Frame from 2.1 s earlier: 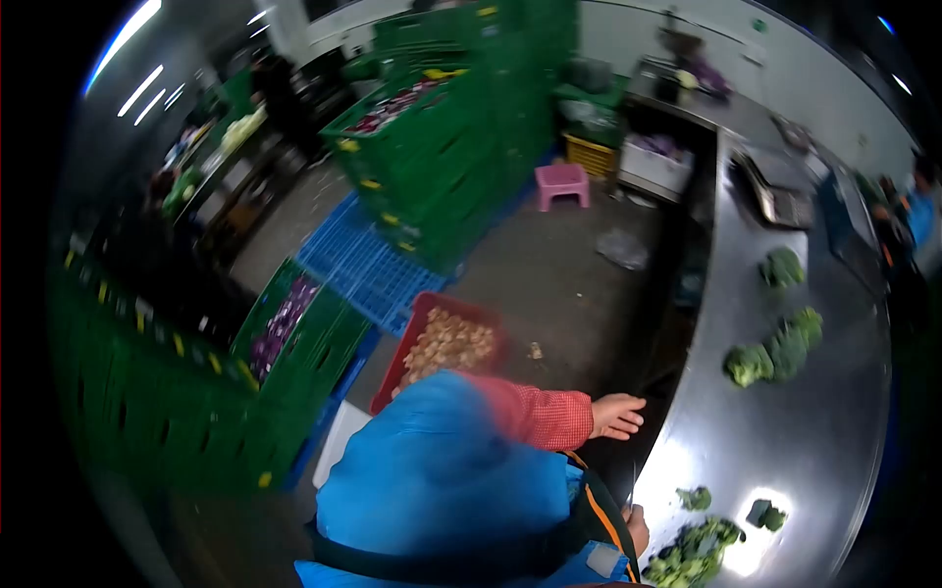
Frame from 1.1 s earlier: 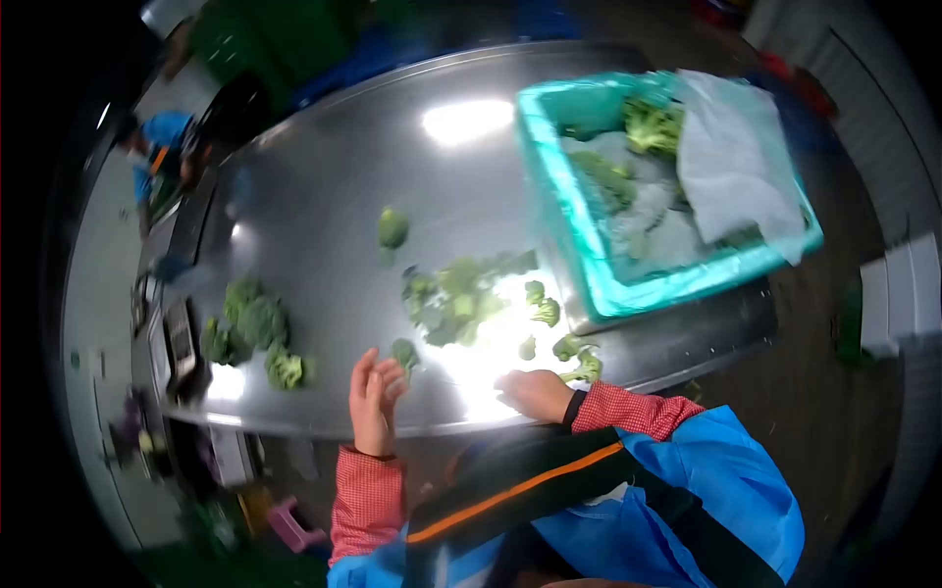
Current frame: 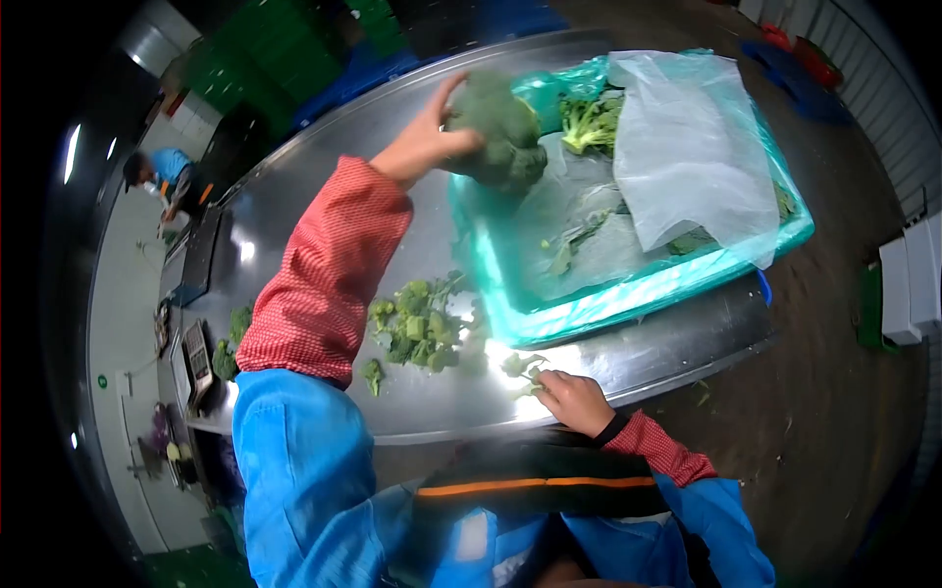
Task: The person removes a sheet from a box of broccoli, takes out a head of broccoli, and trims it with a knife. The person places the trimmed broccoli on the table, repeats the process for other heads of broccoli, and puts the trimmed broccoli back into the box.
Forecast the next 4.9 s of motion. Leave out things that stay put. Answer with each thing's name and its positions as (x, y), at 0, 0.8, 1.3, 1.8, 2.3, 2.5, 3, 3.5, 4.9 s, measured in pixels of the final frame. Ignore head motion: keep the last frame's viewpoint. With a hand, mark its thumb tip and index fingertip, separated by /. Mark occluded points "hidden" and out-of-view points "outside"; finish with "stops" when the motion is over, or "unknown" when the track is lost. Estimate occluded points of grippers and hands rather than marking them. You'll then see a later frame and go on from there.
curved knife: (530, 382) (392, 325) (393, 325) (376, 367) (419, 357) (410, 376) (395, 393) (410, 383) (420, 326)
broccoli head: (496, 132) (385, 381) (387, 377) (380, 379) (350, 367) (354, 367) (361, 390) (362, 391) (392, 399)
left hand: (482, 136)/(470, 76) (328, 390)/(366, 366) (352, 391)/(372, 371) (347, 394)/(352, 363) (328, 386)/(310, 347) (328, 382)/(316, 347) (327, 378)/(344, 361) (323, 376)/(343, 364) (368, 399)/(357, 370)
right hand: (538, 393)/(544, 383) (389, 368)/(389, 347) (401, 355)/(396, 348) (403, 374)/(398, 369) (429, 363)/(431, 355) (425, 381)/(422, 375) (431, 380)/(415, 374) (432, 392)/(425, 383) (420, 365)/(419, 358)

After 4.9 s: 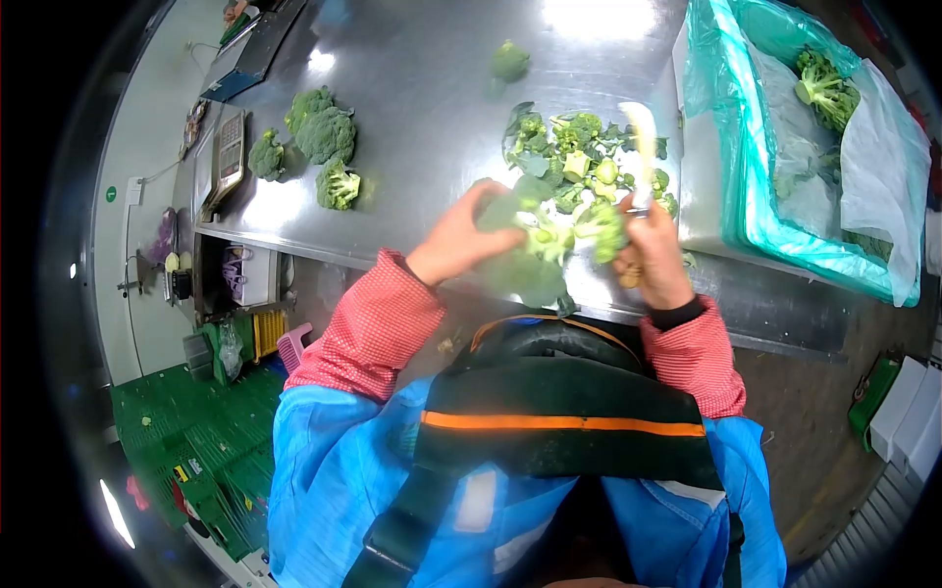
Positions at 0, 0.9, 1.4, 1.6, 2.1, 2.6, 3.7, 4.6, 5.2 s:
curved knife: (645, 169) (612, 195) (582, 182) (591, 235) (569, 224) (607, 208) (584, 217) (580, 243) (503, 300)
broccoli head: (533, 243) (536, 190) (507, 179) (504, 176) (518, 188) (507, 195) (313, 195) (254, 204) (254, 204)
left hand: (517, 232)/(501, 190) (573, 267)/(500, 160) (480, 191)/(467, 154) (477, 191)/(457, 143) (507, 204)/(500, 151) (504, 218)/(486, 166) (270, 217)/(280, 211) (412, 236)/(424, 239) (445, 366)/(445, 359)
right hand: (625, 216)/(620, 206) (589, 210)/(584, 206) (584, 232)/(586, 228) (594, 248)/(608, 244) (608, 243)/(620, 242) (615, 245)/(610, 252) (582, 258)/(584, 249) (591, 287)/(593, 282) (508, 319)/(507, 312)

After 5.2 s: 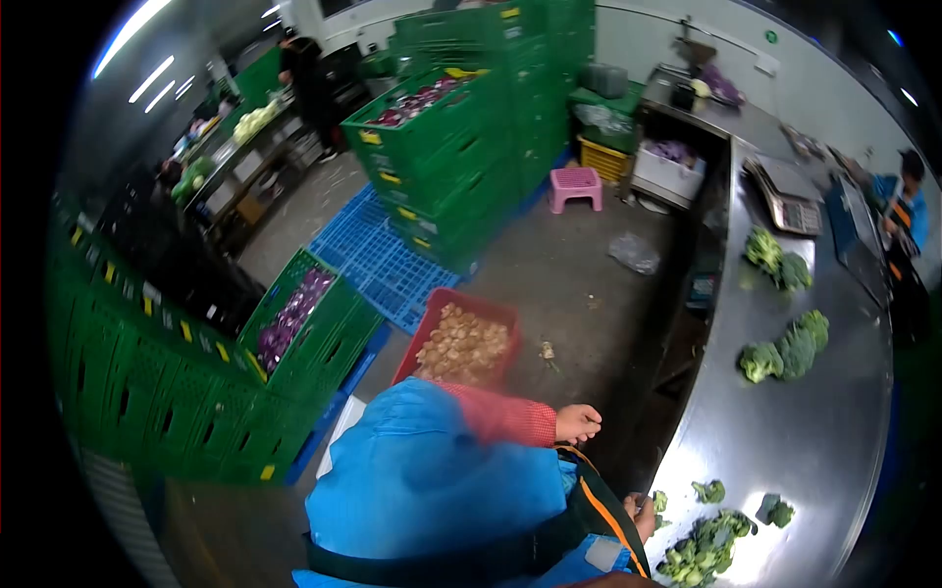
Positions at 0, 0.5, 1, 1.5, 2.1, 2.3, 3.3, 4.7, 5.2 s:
curved knife: (645, 500) (604, 458) (607, 465) (605, 469) (607, 470) (608, 470) (636, 502) outside hidden
left hand: (599, 426)/(599, 421) (543, 461)/(545, 453) (539, 469)/(538, 461) (540, 466)/(540, 456) (541, 463)/(540, 452) (541, 462)/(541, 450) (540, 454)/(532, 451) unknown
right hand: (630, 501)/(632, 498) (591, 480)/(594, 477) (593, 489)/(600, 485) (589, 492)/(596, 490) (589, 494)/(595, 494) (590, 494)/(597, 493) (623, 509)/(623, 511) outside outside

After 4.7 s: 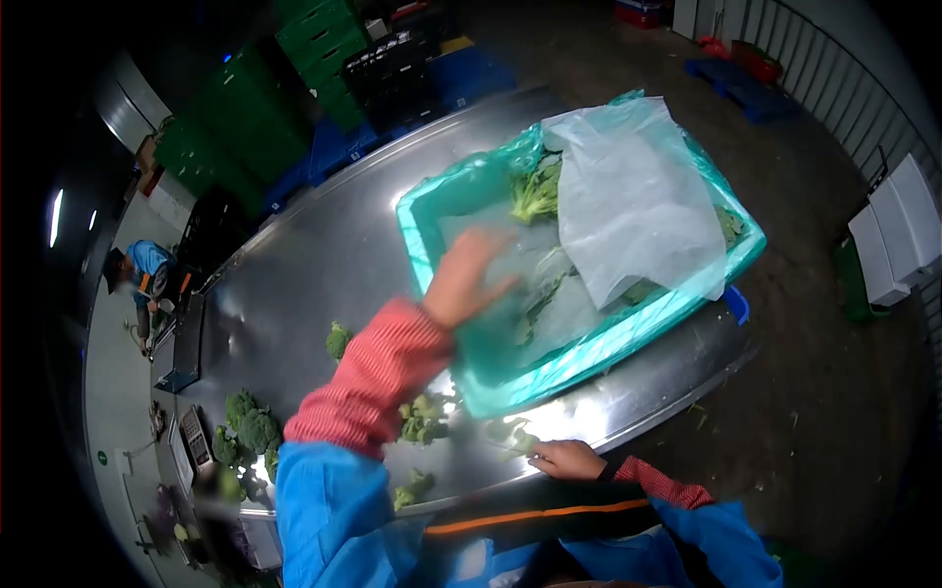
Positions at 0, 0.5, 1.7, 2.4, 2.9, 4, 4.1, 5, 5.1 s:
curved knife: (518, 450) hidden (543, 454) (498, 472) (407, 434) (425, 437) (422, 428) (423, 449) (411, 433)
broccoli head: (537, 191) (543, 166) (525, 233) (324, 375) (365, 462) (366, 466) (354, 469) (336, 475) (329, 471)
left hand: (509, 278)/(513, 237) (571, 188)/(593, 166) (537, 266)/(526, 199) (317, 350)/(312, 320) (375, 452)/(351, 439) (386, 469)/(359, 447) (370, 475)/(343, 450) (350, 479)/(319, 454) (340, 474)/(309, 451)
right hand: (534, 463)/(535, 454) (565, 450)/(563, 442) (555, 468)/(556, 464) (506, 481)/(502, 471) (429, 457)/(429, 446) (443, 454)/(447, 450) (438, 453)/(447, 450) (435, 457)/(441, 454) (432, 452)/(439, 448)

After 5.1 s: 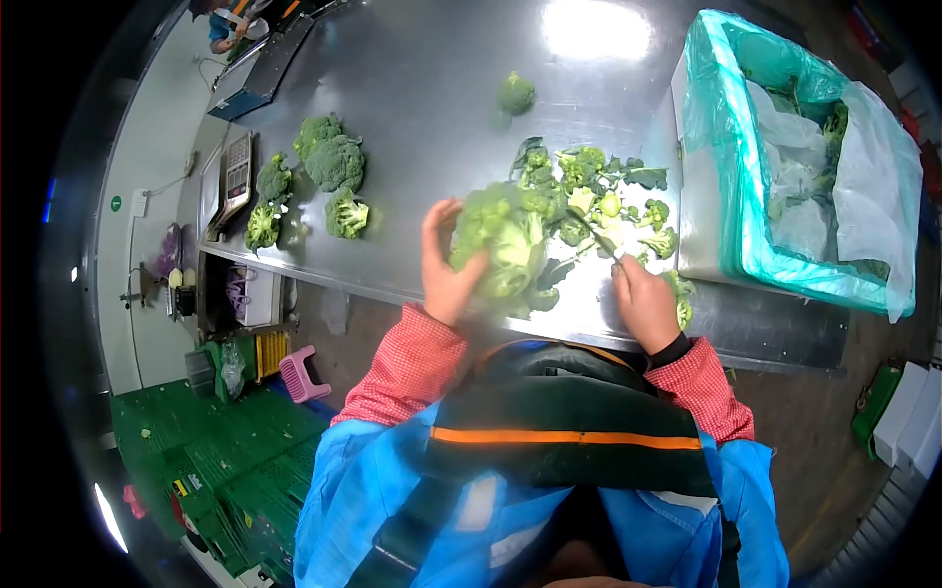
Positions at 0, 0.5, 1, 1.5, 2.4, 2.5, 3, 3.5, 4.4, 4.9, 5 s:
curved knife: (598, 238) (573, 226) (578, 265) (628, 241) (593, 311) (587, 309) (575, 228) (631, 250) (733, 317) (738, 326) (738, 327)
broccoli head: (500, 243) (534, 275) (512, 236) (495, 240) (574, 249) (564, 250) (328, 180) (297, 232) stops
translucent white sheet: (877, 191) (877, 191) (877, 191) (877, 191) (877, 191) (877, 191) (877, 191) (877, 191) (912, 128) (885, 134) (885, 134)
left hand: (483, 251)/(450, 200) (537, 281)/(506, 219) (510, 250)/(471, 205) (484, 236)/(456, 194) (538, 312)/(527, 214) (553, 312)/(527, 210) (307, 193)/(331, 180) (584, 28)/(587, 30) unknown
right hand: (614, 274)/(621, 273) (566, 270)/(573, 257) (603, 288)/(611, 288) (635, 282)/(639, 267) (610, 233)/(571, 225) (601, 234)/(571, 228) (573, 253)/(555, 257) (626, 298)/(617, 301) (736, 358)/(726, 342) stops

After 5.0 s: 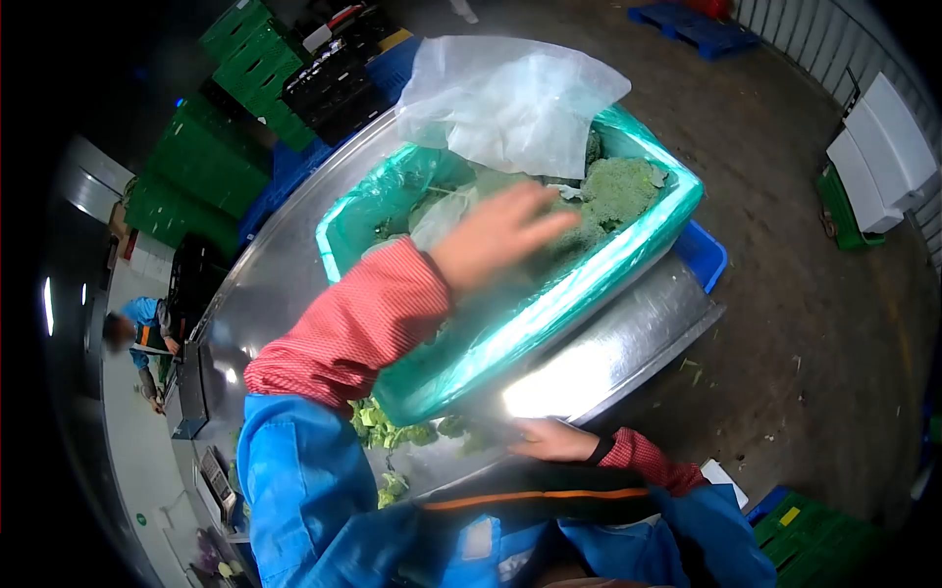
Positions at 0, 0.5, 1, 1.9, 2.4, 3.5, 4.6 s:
curved knife: (497, 426) (492, 439) (429, 447) (380, 455) (386, 449) (349, 459) (350, 451)
broccoli head: (567, 240) (543, 238) (282, 381) (355, 471) (330, 475) (303, 488) (332, 468)
left hand: (525, 255)/(576, 212) (527, 277)/(561, 205) (254, 400)/(256, 351) (346, 484)/(333, 465) (313, 493)/(327, 468) (291, 507)/(280, 468) (348, 505)/(302, 463)
right hand: (513, 449)/(506, 433) (507, 458)/(504, 440) (446, 477)/(440, 466) (392, 467)/(396, 462) (401, 462)/(406, 454) (361, 468)/(368, 464) (344, 449)/(348, 462)

